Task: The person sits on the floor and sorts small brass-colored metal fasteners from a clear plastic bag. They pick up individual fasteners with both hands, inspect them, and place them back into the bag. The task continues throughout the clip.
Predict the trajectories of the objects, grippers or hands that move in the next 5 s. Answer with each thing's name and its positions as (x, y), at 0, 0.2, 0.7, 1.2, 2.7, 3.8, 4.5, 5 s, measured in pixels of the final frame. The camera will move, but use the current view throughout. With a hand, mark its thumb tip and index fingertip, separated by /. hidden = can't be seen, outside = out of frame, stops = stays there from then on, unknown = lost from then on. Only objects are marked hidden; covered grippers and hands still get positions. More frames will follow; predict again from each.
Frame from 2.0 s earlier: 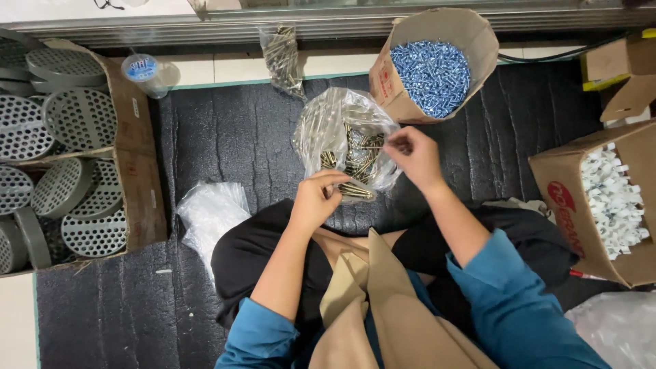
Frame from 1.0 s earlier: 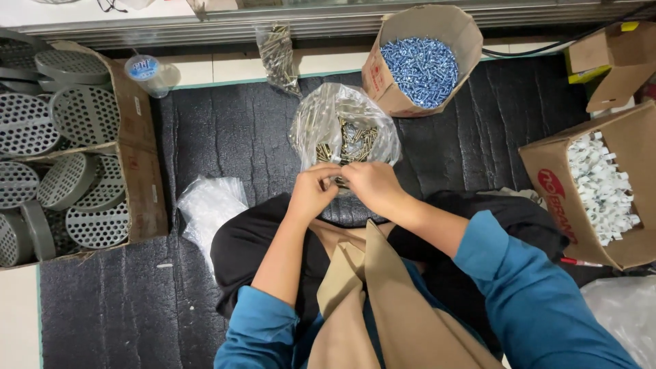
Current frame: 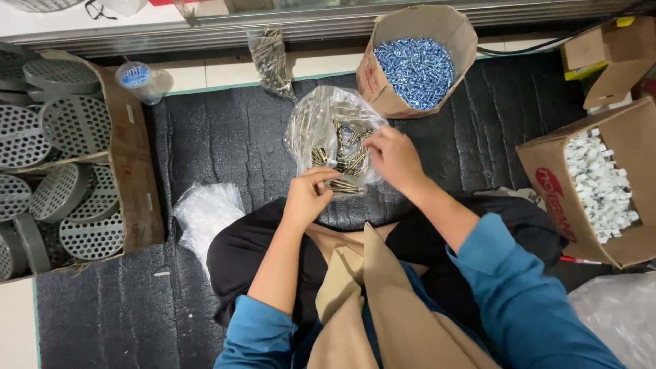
right hand: (371, 150)/(364, 147) (360, 147)/(354, 140) (340, 140)/(341, 134) (351, 144)/(355, 138) (356, 194)/(355, 194) (341, 131)/(333, 121) (366, 167)/(365, 163) (366, 192)/(363, 187)

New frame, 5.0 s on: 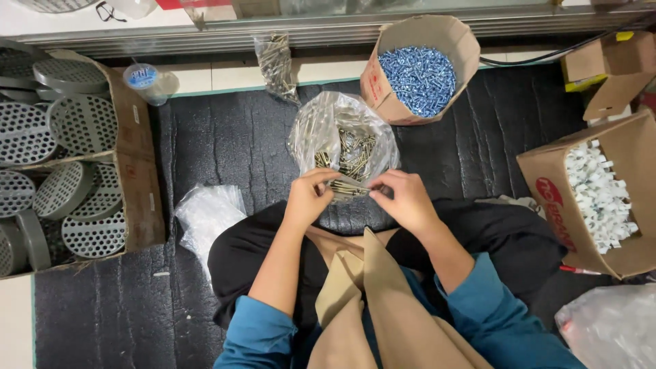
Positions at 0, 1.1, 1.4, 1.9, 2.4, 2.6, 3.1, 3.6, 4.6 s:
left hand: (327, 191)/(340, 177) (327, 192)/(340, 179) (328, 192)/(340, 178) (329, 183)/(332, 181) (330, 189)/(332, 188) (332, 189)/(332, 189) (333, 190)/(334, 190) (336, 184)/(335, 183) (329, 193)/(340, 180)
right hand: (370, 196)/(367, 190) (361, 195)/(358, 194) (363, 198)/(361, 196) (361, 189)/(361, 188) (361, 189)/(360, 189) (365, 188)/(364, 187) (368, 179)/(370, 176) (350, 186)/(350, 180) (357, 182)/(359, 177)

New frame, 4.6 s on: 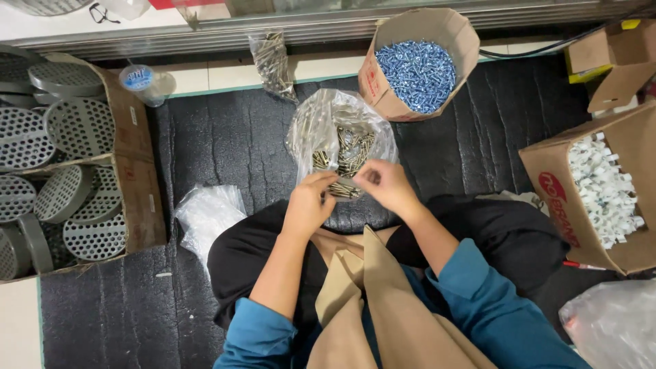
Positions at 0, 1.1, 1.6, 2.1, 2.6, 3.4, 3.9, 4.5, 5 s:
brass screw: hidden (357, 167) (361, 156) (391, 171) hidden hidden hidden hidden hidden
right hand: (356, 181)/(357, 176) (359, 170)/(360, 166) (360, 159)/(360, 152) (393, 168)/(396, 163) (341, 188)/(346, 185) (357, 190)/(357, 190) (381, 156)/(371, 152) (353, 173)/(356, 165) (355, 162)/(358, 162)

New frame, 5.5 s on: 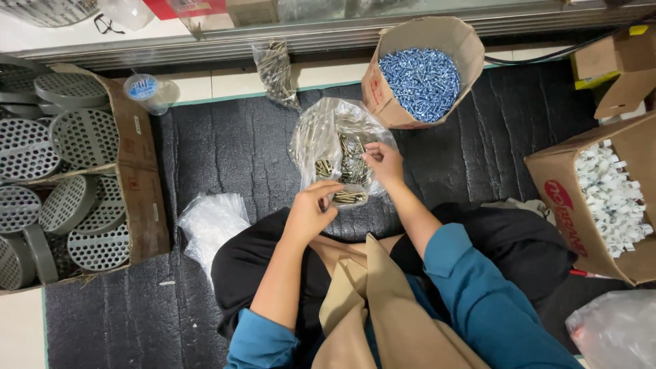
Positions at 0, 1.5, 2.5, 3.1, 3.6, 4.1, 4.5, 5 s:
brass screw: hidden hidden hidden hidden hidden hidden (377, 143) (339, 195)
right hand: (362, 156)/(365, 147) (355, 198)/(355, 200) (363, 190)/(355, 184) (367, 176)/(366, 174) (360, 169)/(356, 159) (356, 167)/(358, 162) (376, 147)/(386, 136) (344, 198)/(336, 191)

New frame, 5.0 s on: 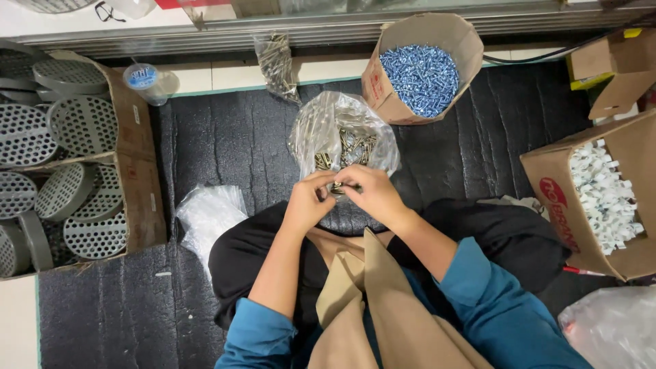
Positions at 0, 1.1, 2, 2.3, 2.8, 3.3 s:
brass screw: hidden hidden hidden hidden (361, 158) (349, 170)
right hand: (344, 187)/(336, 180) (347, 184)/(351, 188) (370, 155)/(362, 152) (361, 167)/(358, 162) (360, 163)/(357, 156) (347, 177)/(353, 170)

